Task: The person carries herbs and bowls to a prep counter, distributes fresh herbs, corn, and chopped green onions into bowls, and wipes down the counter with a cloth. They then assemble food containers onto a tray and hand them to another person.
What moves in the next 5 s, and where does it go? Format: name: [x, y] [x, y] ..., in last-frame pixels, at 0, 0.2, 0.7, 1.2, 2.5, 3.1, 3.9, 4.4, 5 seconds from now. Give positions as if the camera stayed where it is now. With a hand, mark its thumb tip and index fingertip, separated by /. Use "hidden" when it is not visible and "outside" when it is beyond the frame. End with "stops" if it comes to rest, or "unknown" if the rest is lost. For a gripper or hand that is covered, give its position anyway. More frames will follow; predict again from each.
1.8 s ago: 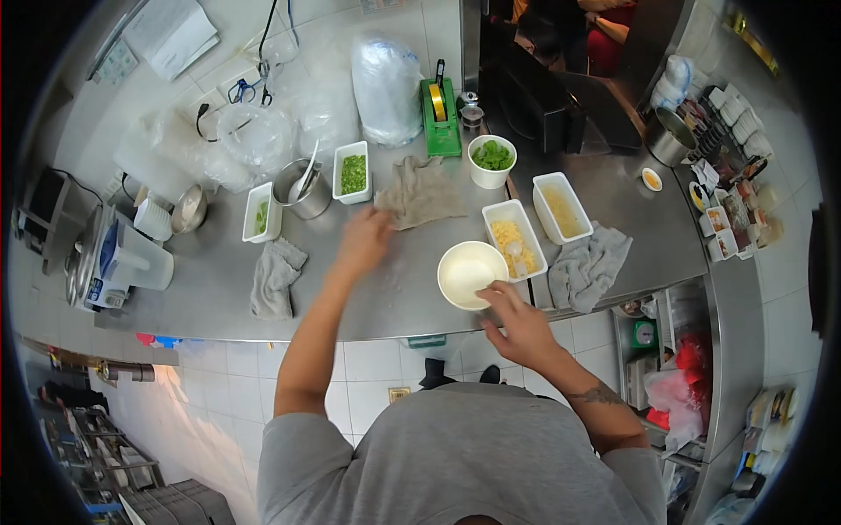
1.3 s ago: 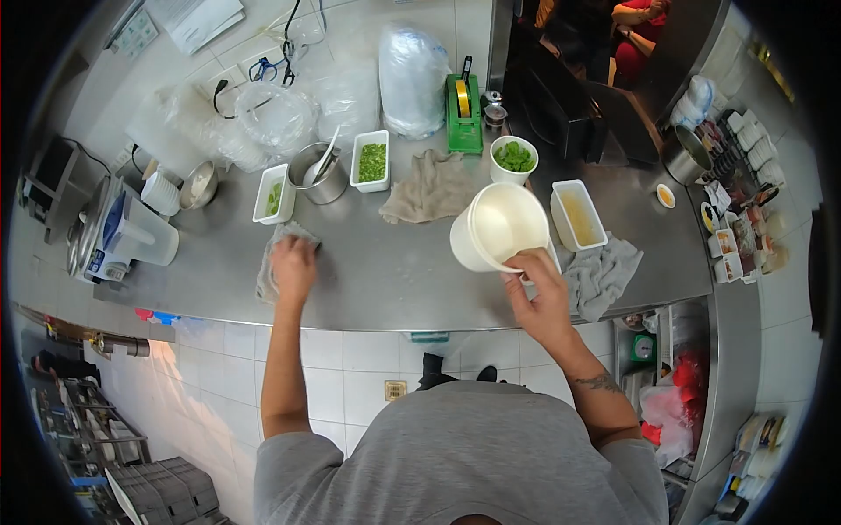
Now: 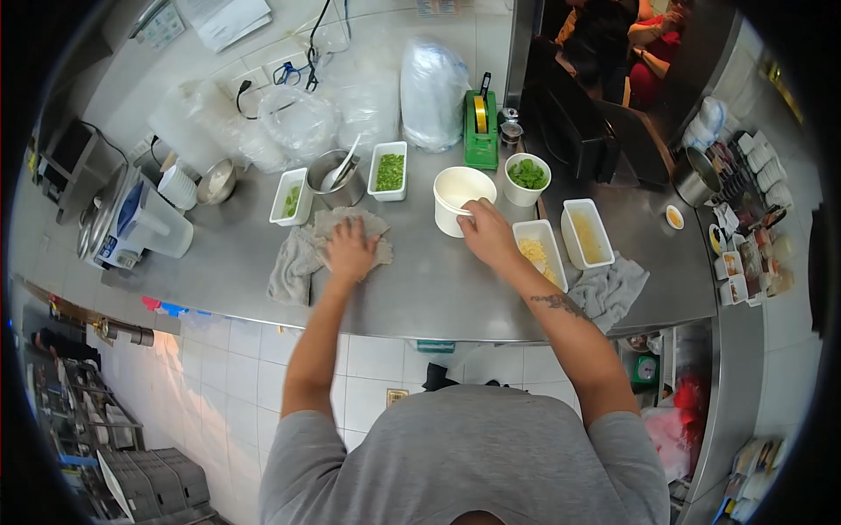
beige cloth: [347, 239] [413, 257] [386, 274] [512, 310] [385, 258] [269, 297] stops
blue-gray cloth: [608, 290] [608, 290] [608, 290] [608, 290] [600, 289] [627, 287] [547, 313] [641, 286] [631, 276]
white rectangular corn container: [537, 256] [537, 256] [537, 256] [560, 236] [516, 234] stops
left hand: [371, 236]/[356, 219] [451, 278]/[443, 248] [409, 289]/[399, 261] [542, 339]/[554, 306] [403, 261]/[400, 235] [273, 300]/[261, 284] [321, 279]/[302, 263] [323, 279]/[305, 265] [324, 275]/[308, 267]
right hand: [463, 220]/[465, 213] [454, 213]/[455, 203] [566, 266]/[568, 266] [569, 255]/[573, 261] [613, 290]/[626, 280] [640, 286]/[652, 271] [561, 315]/[561, 308] [663, 276]/[662, 266] [647, 275]/[657, 265]

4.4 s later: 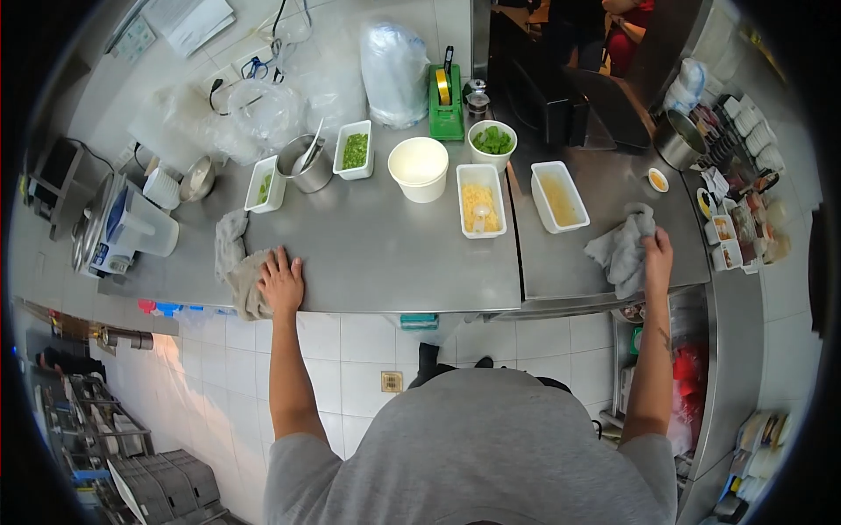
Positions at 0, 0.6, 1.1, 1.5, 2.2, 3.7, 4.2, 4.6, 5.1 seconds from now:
white paper bowl: [418, 165] [418, 165] [416, 172] [414, 157] [329, 231] [317, 227] stops
white rectangular corn container: [481, 201] [481, 201] [480, 199] [476, 204] [483, 218] [448, 146] [425, 130] [422, 126] [415, 128]
small clear plastic spoon: [481, 215] [481, 215] [481, 215] [481, 215] [481, 215] [481, 215] [430, 143] [426, 139] [419, 117]
left hand: [296, 261]/[279, 248] [296, 256]/[283, 250] [412, 199]/[416, 190] [409, 185]/[407, 181] [330, 250]/[326, 239] [429, 170]/[426, 146] [404, 170]/[413, 149] [402, 158]/[409, 140] [402, 139]/[408, 122]
right hand: [645, 238]/[644, 227] [626, 236]/[636, 225] [490, 196]/[500, 179] [487, 203]/[496, 182] [496, 211]/[494, 197] [470, 115]/[465, 122] [440, 105]/[442, 93] [440, 93]/[436, 93] [443, 90]/[428, 94]

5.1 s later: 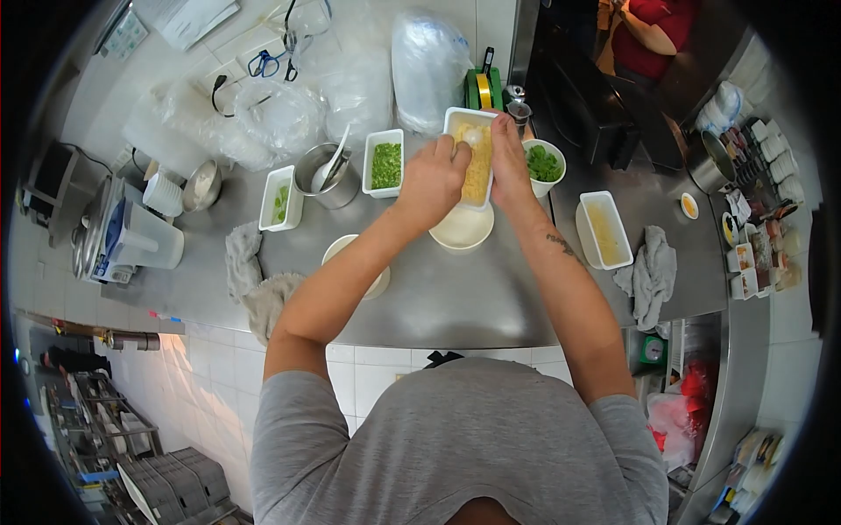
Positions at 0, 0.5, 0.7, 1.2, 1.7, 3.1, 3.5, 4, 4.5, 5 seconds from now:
white rectangular corn container: [470, 156] [465, 161] [466, 164] [460, 172] [454, 173] [444, 163] [445, 161] [447, 162] [471, 162] [479, 155]
small clear plastic spoon: [469, 138] [465, 150] [473, 144] hidden hidden hidden hidden hidden [464, 176] hidden
left hand: [454, 168]/[462, 149] [459, 177]/[471, 160] [451, 173]/[458, 153] [442, 193]/[448, 179] [448, 203]/[464, 179] [444, 220]/[450, 196] [454, 225]/[464, 202] [446, 224]/[452, 194] [453, 200]/[461, 173] [472, 172]/[476, 148]
right hand: [506, 114]/[483, 113] [495, 120]/[477, 119] [488, 122]/[474, 120] [476, 133]/[465, 127] [466, 144]/[463, 134] [442, 170]/[449, 142] [445, 168]/[450, 140] [449, 171]/[450, 143] [497, 131]/[488, 118] [512, 123]/[495, 116]

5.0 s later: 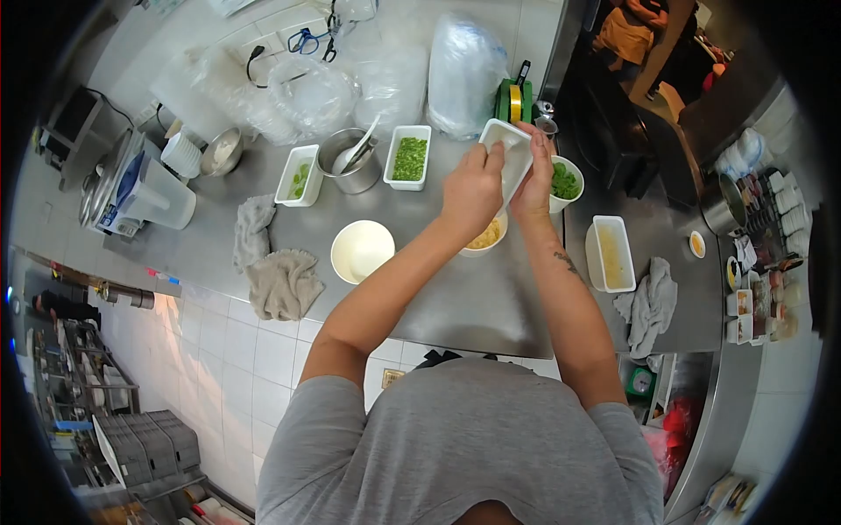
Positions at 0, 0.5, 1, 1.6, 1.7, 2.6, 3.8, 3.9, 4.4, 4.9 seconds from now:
white rectangular corn container: [503, 161] [502, 157] [499, 162] [498, 171] [499, 172] [475, 170] [479, 170] [489, 167] [517, 160] [434, 171]
small clear plastic spoon: hidden hidden hidden [485, 186] [485, 188] hidden [473, 229] [466, 220] [470, 210] [488, 211]
left hand: [495, 177]/[502, 155] [483, 195]/[497, 168] [481, 198]/[492, 168] [491, 204]/[492, 195] [482, 205]/[486, 194] [470, 220]/[481, 192] [459, 249]/[465, 226] [452, 246]/[457, 227] [461, 235]/[460, 219] [440, 210]/[405, 143]
right hand: [540, 136]/[525, 127] [542, 131]/[524, 122] [532, 130]/[521, 124] [532, 146]/[518, 133] [533, 145]/[519, 132] [489, 160]/[489, 140] [479, 160]/[488, 137] [489, 155]/[501, 136] [567, 132]/[554, 128] [479, 135]/[453, 136]

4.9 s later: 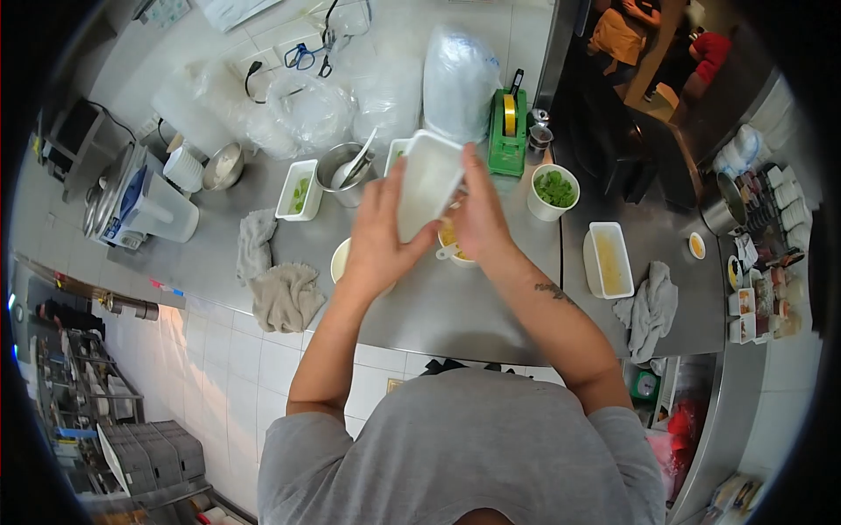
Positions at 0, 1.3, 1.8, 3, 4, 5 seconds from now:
white paper bowl: [355, 265] [355, 265] [415, 267] [404, 266] [404, 253] [403, 246]
white rectangular corn container: [428, 185] [275, 243] stops
white rectangular chopped green onion container: [397, 157] [397, 157] [409, 198] [377, 208] stops
left hand: [434, 224]/[397, 159] [389, 199]/[378, 212] [388, 202]/[378, 205] [366, 215]/[355, 197] [366, 220]/[351, 214] [361, 219]/[348, 218]
right hand: [470, 148]/[446, 149] [531, 207]/[530, 193] [437, 277]/[443, 250] [426, 236]/[422, 227] [424, 224]/[417, 218] [428, 233]/[421, 210]

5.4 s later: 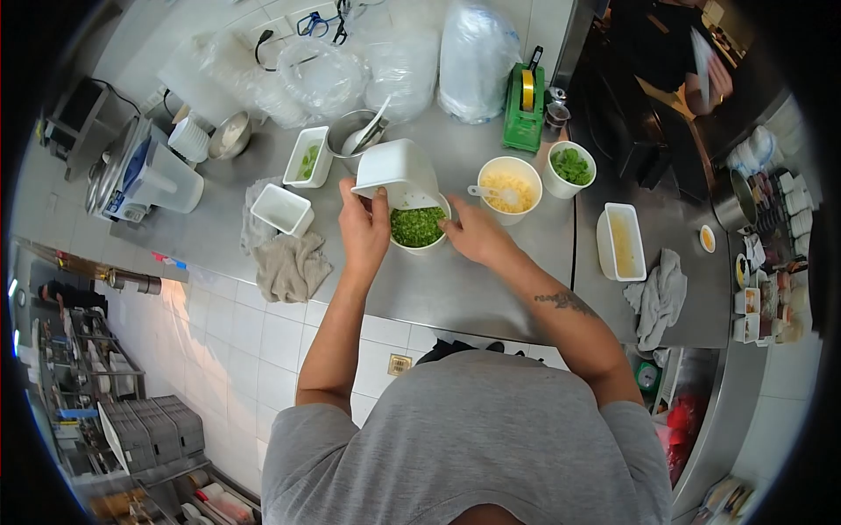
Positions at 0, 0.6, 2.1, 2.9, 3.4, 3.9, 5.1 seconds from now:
white rectangular chopped green onion container: [397, 176] [409, 171] [399, 163] [402, 170] [404, 180] [403, 180] [364, 199]
left hand: [381, 190]/[368, 187] [373, 173]/[368, 150] [422, 200]/[435, 177] [415, 218]/[417, 195] [420, 216]/[427, 202] [411, 223]/[421, 197] [348, 205]/[343, 205]
right hand: [441, 224]/[451, 195] [431, 195]/[436, 137] [430, 201]/[421, 127] [431, 210]/[427, 138] [432, 219]/[426, 144] [430, 219]/[427, 146] [400, 234]/[403, 171]

